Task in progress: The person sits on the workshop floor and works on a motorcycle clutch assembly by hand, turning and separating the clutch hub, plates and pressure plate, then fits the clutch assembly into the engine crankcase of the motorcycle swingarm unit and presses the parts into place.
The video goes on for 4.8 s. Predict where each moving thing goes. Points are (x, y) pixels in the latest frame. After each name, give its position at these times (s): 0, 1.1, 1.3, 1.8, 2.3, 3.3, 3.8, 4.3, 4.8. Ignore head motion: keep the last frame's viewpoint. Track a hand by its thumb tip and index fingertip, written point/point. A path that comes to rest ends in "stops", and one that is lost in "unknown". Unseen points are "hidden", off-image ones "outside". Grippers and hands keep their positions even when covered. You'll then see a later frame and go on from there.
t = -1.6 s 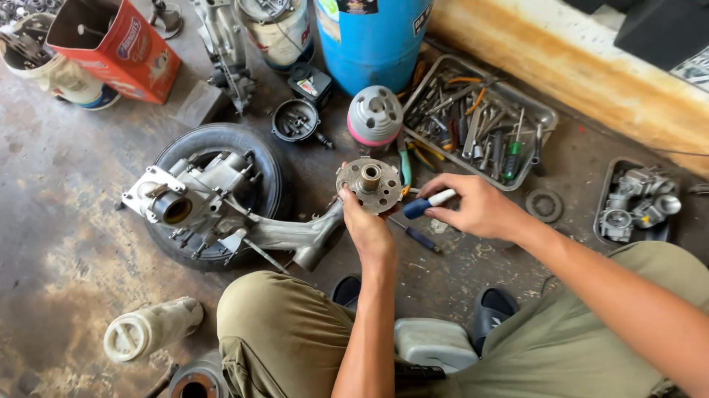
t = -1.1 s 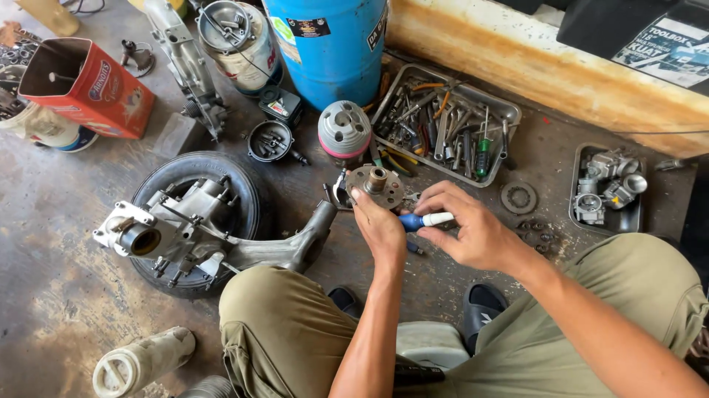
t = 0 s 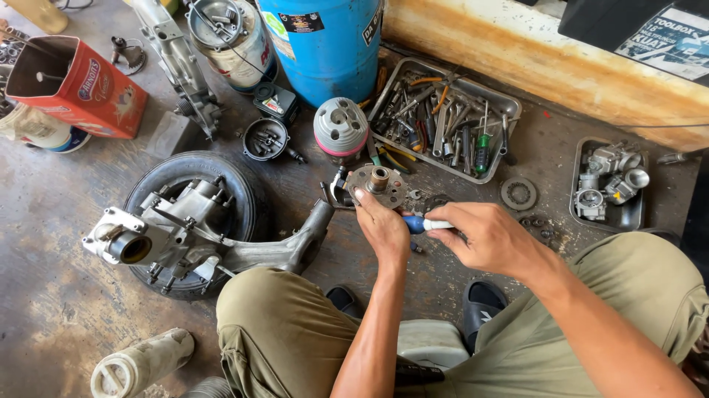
small blue and white bottle: (423, 224) (552, 151) (533, 155) (528, 160) (531, 153) stops
perforated clutch back plate with brass hub: (377, 186) (454, 162) (451, 165) (443, 168) (449, 172) (441, 183) (449, 188) (461, 193) (498, 201)
round clutch plate with gear: hidden (488, 220) (488, 220) (488, 220) (488, 220) (509, 186) (526, 201) (518, 203) (520, 208)
left hand: (357, 189)/(386, 188) (439, 158)/(455, 158) (433, 164)/(443, 159) (424, 164)/(425, 156) (425, 160)/(430, 153) (406, 171)/(425, 168) (419, 170)/(429, 172) (456, 188)/(448, 170) (507, 220)/(486, 170)
right hand: (430, 230)/(431, 225) (560, 154)/(562, 146) (538, 156)/(544, 152) (531, 159)/(541, 156) (510, 179)/(515, 172) (510, 151)/(508, 171) (574, 169)/(520, 188) (567, 175)/(521, 185) (557, 181)/(509, 185)

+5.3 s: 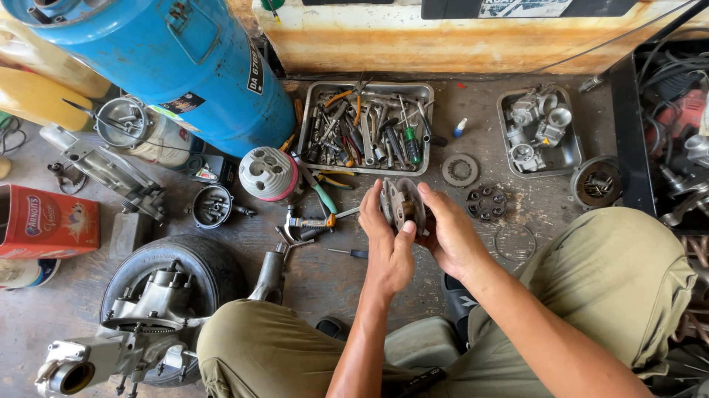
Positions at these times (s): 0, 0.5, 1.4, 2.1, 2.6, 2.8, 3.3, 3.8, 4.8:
round clutch plate with gear: (412, 206) (403, 202) (344, 246) (327, 256) (312, 323) (252, 362) outside (56, 266) (122, 255)
silver engine crankcase with swingarm and wheel: (146, 326) (146, 326) (146, 326) (146, 326) (146, 326) (146, 326) (146, 326) (146, 326) (118, 328)
left hand: (410, 226)/(379, 181) (382, 219)/(368, 176) (297, 228)/(340, 199) (281, 240)/(321, 223) (312, 272)/(311, 267) (271, 302)/(270, 289) (172, 348)/(198, 302) outside (122, 322)/(118, 351)
right hand: (421, 183)/(409, 192) (402, 210)/(399, 187) (369, 265)/(369, 196) (370, 239)/(355, 231) (356, 243)/(323, 277) (307, 271)/(271, 316) (185, 364)/(160, 357) (89, 206)/(94, 214) (131, 228)/(133, 243)

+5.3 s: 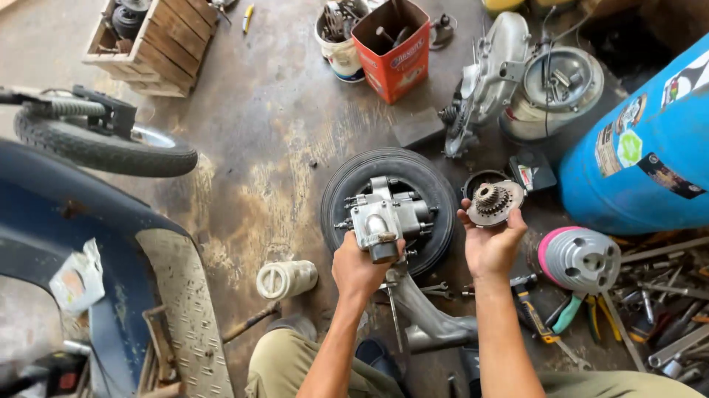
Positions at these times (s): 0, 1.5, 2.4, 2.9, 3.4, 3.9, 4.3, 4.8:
round clutch plate with gear: (494, 202) (413, 236) (385, 254) (381, 241) (376, 234) (372, 228) (367, 224) (363, 225)
silver engine crankcase with swingarm and wheel: (388, 221) (363, 207) (356, 215) (362, 208) (361, 205) stops
left hand: (405, 246)/(369, 247) (350, 227)/(322, 192) (327, 254)/(318, 241) (315, 241)/(303, 222) stops
right hand: (521, 207)/(501, 191) (424, 242)/(421, 239) (372, 270)/(384, 265) (357, 260)/(377, 253) (353, 254)/(373, 246) (348, 251)/(368, 241) (342, 246)/(363, 236) (338, 246)/(360, 237)

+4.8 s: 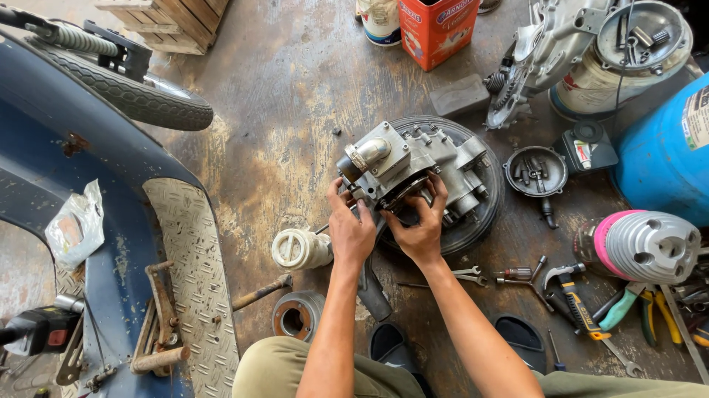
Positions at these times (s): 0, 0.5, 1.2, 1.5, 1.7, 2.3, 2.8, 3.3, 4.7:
left hand: (360, 205)/(339, 179) (359, 206)/(338, 180) (357, 207)/(337, 181) (357, 206)/(336, 181) (357, 206)/(336, 181) (357, 208)/(336, 182) (357, 207)/(336, 182) (356, 208)/(336, 183) (385, 221)/(365, 206)
right hand: (379, 211)/(404, 203) (376, 210)/(400, 202) (381, 206)/(398, 202) (390, 201)/(402, 206) (394, 194)/(401, 200) (408, 187)/(405, 197) (409, 183)/(403, 193) (400, 189)/(401, 201) (381, 215)/(402, 211)

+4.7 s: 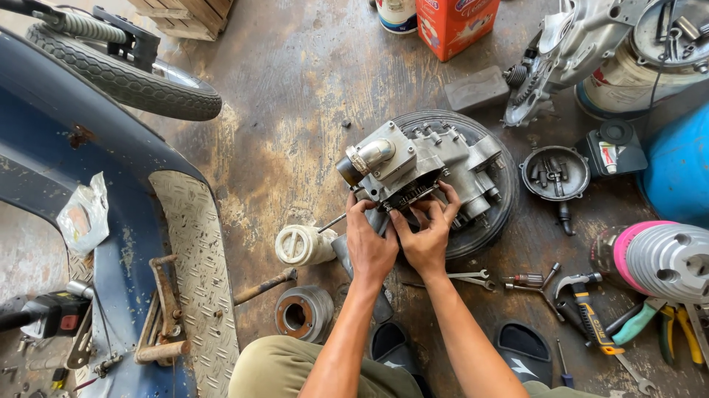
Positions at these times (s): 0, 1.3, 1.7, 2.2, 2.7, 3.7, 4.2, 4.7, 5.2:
right hand: (389, 211)/(410, 208) (396, 208)/(412, 211) (399, 204)/(412, 208) (405, 202)/(414, 206) (406, 197)/(413, 205) (404, 194)/(409, 205) stops

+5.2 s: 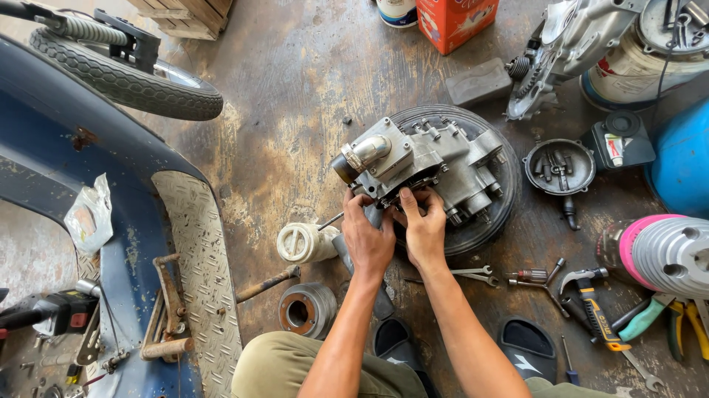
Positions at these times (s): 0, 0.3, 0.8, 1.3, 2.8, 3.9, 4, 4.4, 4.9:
right hand: (403, 186)/(407, 198) (404, 189)/(408, 200) (408, 190)/(409, 201) (410, 188)/(410, 200) (399, 194)/(410, 201) (421, 177)/(411, 186) (421, 176)/(409, 187) (423, 174)/(407, 189) (425, 171)/(408, 189)

